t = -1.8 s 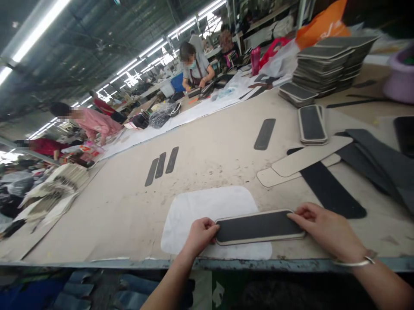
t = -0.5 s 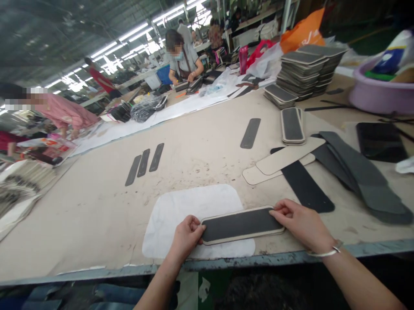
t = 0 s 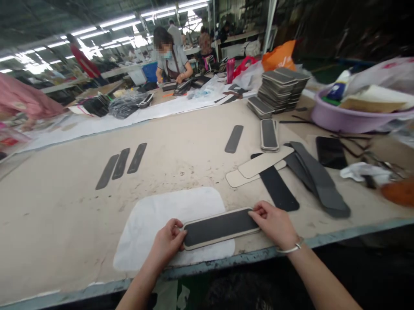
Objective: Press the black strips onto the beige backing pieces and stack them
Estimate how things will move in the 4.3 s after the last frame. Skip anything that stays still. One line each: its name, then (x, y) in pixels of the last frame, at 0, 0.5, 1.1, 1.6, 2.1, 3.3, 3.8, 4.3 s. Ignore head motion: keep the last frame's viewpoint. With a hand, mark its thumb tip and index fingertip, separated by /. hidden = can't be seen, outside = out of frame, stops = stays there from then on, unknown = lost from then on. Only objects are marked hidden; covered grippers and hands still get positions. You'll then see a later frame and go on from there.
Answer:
beige backing piece: (265, 161) (265, 161) (265, 161) (265, 161) (265, 161) (262, 163) (275, 166) (271, 173)
left hand: (185, 231)/(183, 229) (187, 230)/(184, 228) (186, 231)/(184, 229) (181, 234)/(181, 230) (265, 268)/(249, 225) (201, 250)/(202, 229) (198, 246)/(202, 229) (196, 246)/(197, 229)
right hand: (253, 213)/(256, 214) (254, 215)/(259, 205) (208, 260)/(208, 224) (242, 239)/(244, 211) (248, 236)/(243, 214) (260, 176)/(248, 161) (257, 180)/(253, 175) (278, 181)/(275, 162)

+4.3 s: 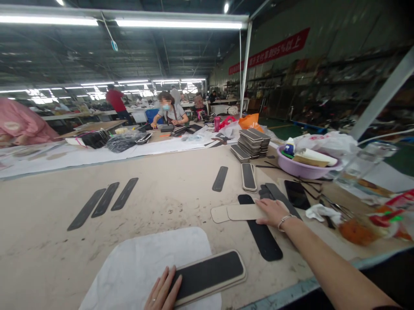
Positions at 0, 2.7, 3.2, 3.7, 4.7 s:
beige backing piece: (252, 212) hidden hidden (205, 271) (205, 271)
black rounded strip: (125, 194) hidden (123, 193) (162, 202) (202, 283)

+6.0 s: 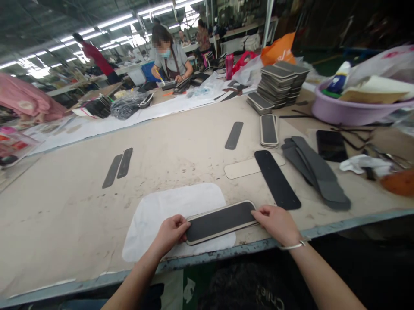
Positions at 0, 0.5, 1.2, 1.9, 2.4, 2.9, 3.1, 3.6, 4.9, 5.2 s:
black rounded strip: (221, 221) (220, 221) (219, 220) (219, 219) (216, 220) (217, 219) (219, 219) (219, 219) (209, 225) (209, 225)
left hand: (191, 223)/(186, 228) (190, 223)/(187, 227) (186, 230)/(183, 229) (186, 233)/(190, 227) (187, 237)/(191, 230) (187, 237)/(191, 230) (189, 237)/(192, 233) (189, 236)/(190, 231) (189, 236)/(191, 236) (181, 235)/(182, 230)
right hand: (254, 211)/(259, 220) (254, 211)/(259, 220) (252, 213)/(260, 222) (254, 212)/(260, 222) (253, 214)/(260, 222) (254, 212)/(260, 222) (256, 211)/(260, 220) (255, 212)/(260, 221) (226, 235)/(225, 208) (239, 230)/(239, 204)

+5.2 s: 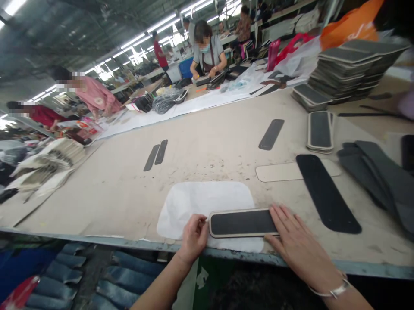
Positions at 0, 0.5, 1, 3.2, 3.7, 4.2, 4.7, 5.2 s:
beige backing piece: (247, 223) (247, 223) (252, 218) outside outside outside outside outside
black rounded strip: (247, 223) (247, 223) (259, 219) hidden hidden hidden hidden hidden
left hand: (205, 226)/(206, 221) (284, 263)/(270, 220) (218, 234)/(220, 215) (394, 230)/(362, 215) outside/(391, 227) (389, 234)/(366, 226) (383, 235)/(374, 233) (402, 243)/(379, 233)
right hand: (266, 236)/(269, 209) (270, 236)/(268, 211) (280, 226)/(286, 203) outside/(391, 232) outside/(384, 233) (410, 250)/(382, 244) (387, 249)/(368, 241) (400, 246)/(372, 239)

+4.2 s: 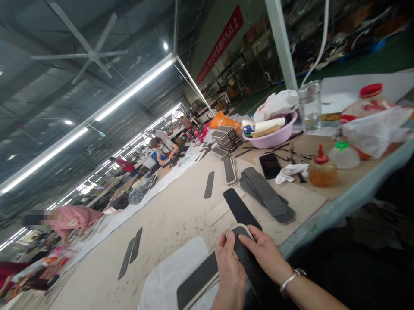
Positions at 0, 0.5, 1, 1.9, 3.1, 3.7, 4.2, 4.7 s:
beige backing piece: (254, 267) (253, 268) (253, 269) (212, 250) (197, 275) (200, 275) (189, 274) (187, 276)
black rounded strip: (254, 267) (253, 268) (253, 269) (212, 250) (197, 275) (201, 275) (189, 274) (188, 276)
beige backing piece: (219, 210) (219, 210) (219, 210) (219, 210) (219, 210) (219, 210) (219, 213) (191, 206)
left hand: (232, 231)/(232, 232) (232, 233)/(234, 234) (236, 234)/(236, 233) (179, 240)/(180, 236) (173, 301)/(169, 286) (177, 304)/(177, 290) outside/(175, 285) outside/(173, 282)
right hand: (241, 236)/(240, 238) (242, 240)/(239, 240) (242, 235)/(239, 238) (244, 255)/(237, 246) (218, 243)/(218, 230) (218, 224)/(211, 211) (222, 216)/(217, 208) (185, 205)/(186, 200)

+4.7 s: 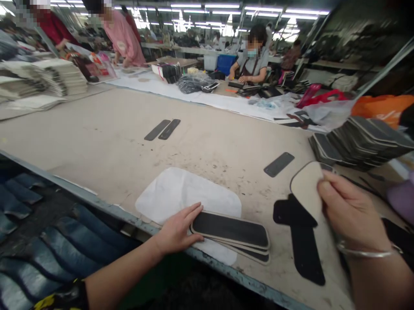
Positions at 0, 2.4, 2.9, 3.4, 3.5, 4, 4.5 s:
beige backing piece: (308, 189) (240, 229) stops
black rounded strip: (169, 129) (170, 127) (187, 134) (213, 144) (222, 168) (228, 246) (229, 234)
left hand: (199, 235)/(201, 207) (168, 140)/(166, 137) unknown

